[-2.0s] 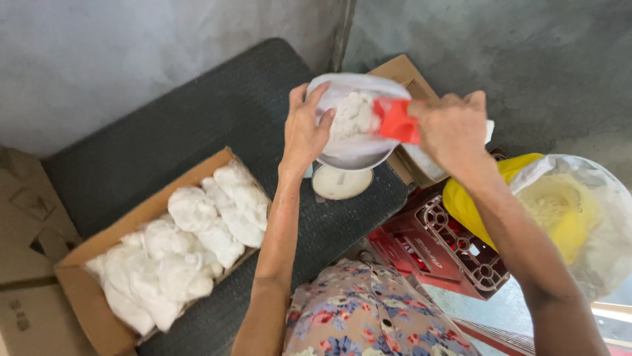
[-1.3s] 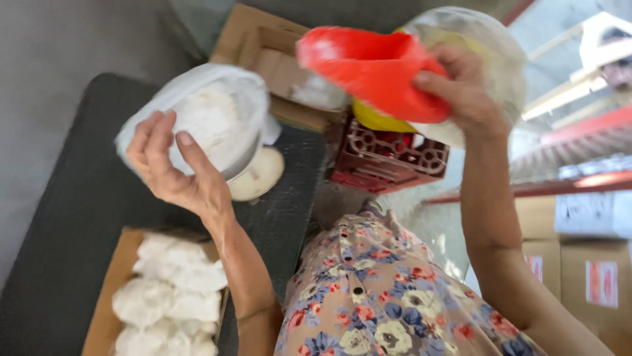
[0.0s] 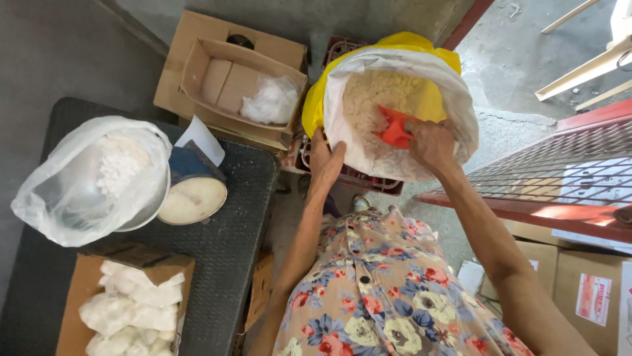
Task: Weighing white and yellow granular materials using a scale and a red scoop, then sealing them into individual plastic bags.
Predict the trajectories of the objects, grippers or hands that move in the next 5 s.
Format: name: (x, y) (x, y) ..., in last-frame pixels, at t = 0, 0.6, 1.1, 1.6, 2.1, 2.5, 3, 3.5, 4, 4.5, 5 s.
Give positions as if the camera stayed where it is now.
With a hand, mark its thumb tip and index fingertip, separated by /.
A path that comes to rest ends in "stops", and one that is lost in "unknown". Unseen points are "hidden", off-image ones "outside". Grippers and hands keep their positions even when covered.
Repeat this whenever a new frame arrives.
red plastic scoop: (395, 129) (381, 143) (374, 129) (397, 122) (350, 128) (189, 170) (63, 208) (51, 220) (172, 156) (341, 121) (331, 112)
plastic bag of white powder: (101, 178) (101, 178) (101, 178) (101, 178) (101, 178) (101, 178) (68, 217) (83, 201) stops
left hand: (340, 142)/(321, 125) (345, 143)/(323, 129) (336, 131)/(316, 118) (331, 118)/(306, 107) (299, 159)/(279, 143) (59, 291)/(58, 274) (52, 246)/(52, 237) (57, 243)/(47, 233) (55, 262)/(20, 266) (161, 213)/(139, 208) (251, 171)/(242, 161)
right hand: (415, 140)/(408, 132) (388, 161)/(395, 150) (387, 139)/(394, 131) (420, 143)/(429, 140) (377, 142)/(385, 136) (216, 170)/(215, 156) (84, 203)/(71, 208) (83, 216)/(70, 220) (205, 162)/(203, 152) (360, 135)/(367, 122) (354, 123)/(344, 116)

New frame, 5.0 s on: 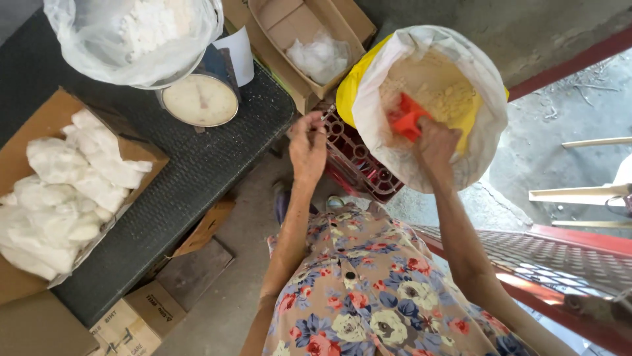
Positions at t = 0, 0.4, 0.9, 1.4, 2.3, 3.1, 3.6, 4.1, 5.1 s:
red plastic scoop: (408, 117) (420, 123) (415, 124) (324, 116) (137, 58) (421, 150) (398, 188) stops
plastic bag of white powder: (138, 35) (138, 35) (138, 35) (138, 35) (138, 35) (138, 35) (138, 35) (138, 35) (156, 57)
left hand: (319, 128)/(316, 114) (371, 134)/(356, 110) (351, 140)/(333, 121) (280, 151)/(265, 135) (105, 132)/(79, 111) (311, 140)/(313, 137) (394, 114)/(404, 117) (312, 137)/(308, 123) (51, 86)/(62, 82)
right hand: (425, 138)/(419, 128) (432, 141)/(436, 130) (440, 149)/(448, 145) (364, 125)/(374, 121) (185, 63)/(180, 49) (437, 170)/(443, 169) (435, 162)/(430, 128) (359, 118)/(358, 103) outside

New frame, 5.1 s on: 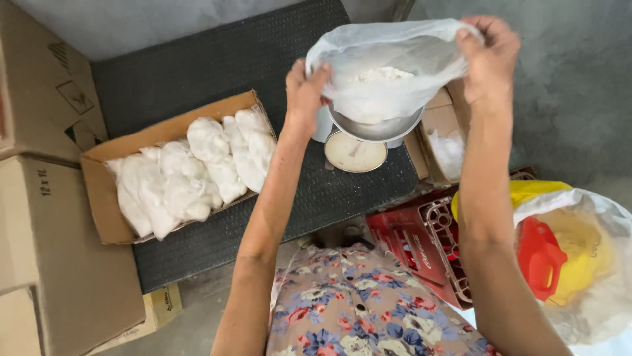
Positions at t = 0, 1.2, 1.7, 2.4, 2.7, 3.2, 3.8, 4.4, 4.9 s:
plastic bag of white powder: (383, 77) (369, 82) (374, 93) (372, 109) (366, 108) (348, 105) (395, 146) (361, 117) (353, 112)
left hand: (328, 64)/(327, 64) (381, 133)/(364, 67) (371, 87)/(378, 83) (358, 98)/(362, 95) (357, 100)/(363, 91) (349, 97)/(345, 83) (399, 111)/(397, 104) (341, 95)/(347, 95) (338, 105)/(345, 100)
right hand: (461, 32)/(463, 22) outside outside (429, 77)/(432, 40) (387, 107)/(384, 86) (421, 106)/(414, 107) (375, 96)/(352, 109) (375, 104)/(364, 98) (346, 128)/(347, 104)

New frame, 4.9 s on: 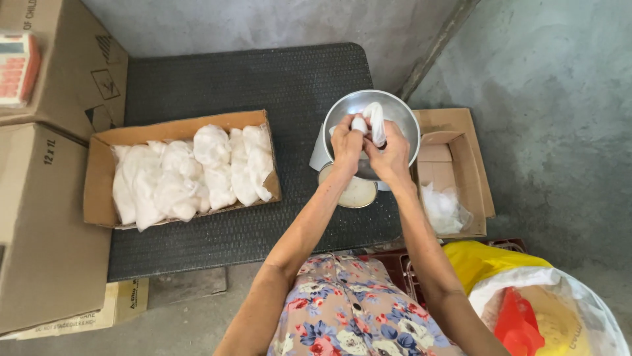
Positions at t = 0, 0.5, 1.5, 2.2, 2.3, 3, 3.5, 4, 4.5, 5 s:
plastic bag of white powder: (368, 132) (371, 129) (371, 139) (366, 144) (371, 141) (345, 141) (260, 172) (219, 172) (214, 183) (200, 180)
left hand: (359, 120)/(365, 118) (365, 126)/(363, 120) (361, 132)/(361, 124) (355, 130)/(361, 132) (362, 133)/(365, 137) (314, 152)/(301, 140) (203, 174)/(195, 167) (125, 172)/(115, 159) (125, 187)/(105, 165) (111, 191)/(97, 180)
right hand: (363, 140)/(369, 119) (368, 127)/(371, 123) (375, 134)/(368, 124) (366, 137)/(366, 126) (366, 133)/(373, 127) (303, 135)/(318, 131) (206, 190)/(203, 163) (172, 160)/(178, 155) (172, 174)/(186, 164) (133, 198)/(125, 181)

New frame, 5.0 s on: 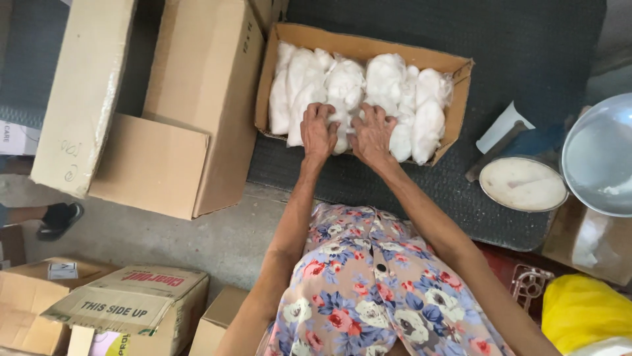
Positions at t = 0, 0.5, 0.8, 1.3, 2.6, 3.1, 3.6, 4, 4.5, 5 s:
plastic bag of white powder: (375, 121) (374, 134) (399, 133) stops
empty clear plastic bag: hidden hidden hidden hidden hidden hidden outside outside outside (577, 338)
left hand: (336, 124)/(331, 108) (343, 111)/(337, 95) (340, 147)/(334, 114) (356, 151)/(344, 114) (533, 321)/(542, 315) (559, 312)/(580, 301) (589, 277)/(597, 268) (588, 265)/(594, 261) (614, 288)/(614, 265) (591, 326)/(603, 309)
right hand: (352, 140)/(354, 121) (361, 132)/(367, 123) (361, 145)/(354, 125) (361, 156)/(369, 127) (545, 334)/(560, 332) (576, 311)/(587, 306) (622, 252)/outside outside outside (577, 347)/(578, 331)

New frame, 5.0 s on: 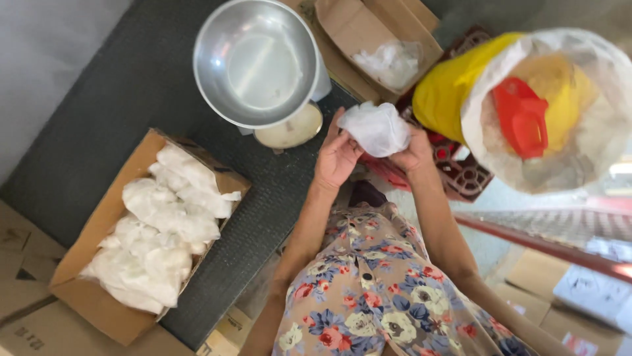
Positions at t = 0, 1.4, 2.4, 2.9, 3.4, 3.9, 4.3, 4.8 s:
empty clear plastic bag: (375, 129) (407, 176) (371, 183) (365, 186) (366, 181) (370, 162) (400, 153) (405, 101)
left hand: (340, 132)/(338, 108) (402, 179)/(390, 161) (359, 192)/(357, 189) (334, 168)/(338, 169) (358, 190)/(355, 184) (341, 157)/(348, 151) (385, 161)/(390, 146) (411, 107)/(392, 82)
right hand: (399, 119)/(385, 113) (427, 153)/(425, 155) (396, 157)/(383, 159) (381, 193)/(378, 191) (388, 154)/(374, 153) (389, 175)/(383, 148) (422, 162)/(428, 133) (514, 150)/(527, 132)

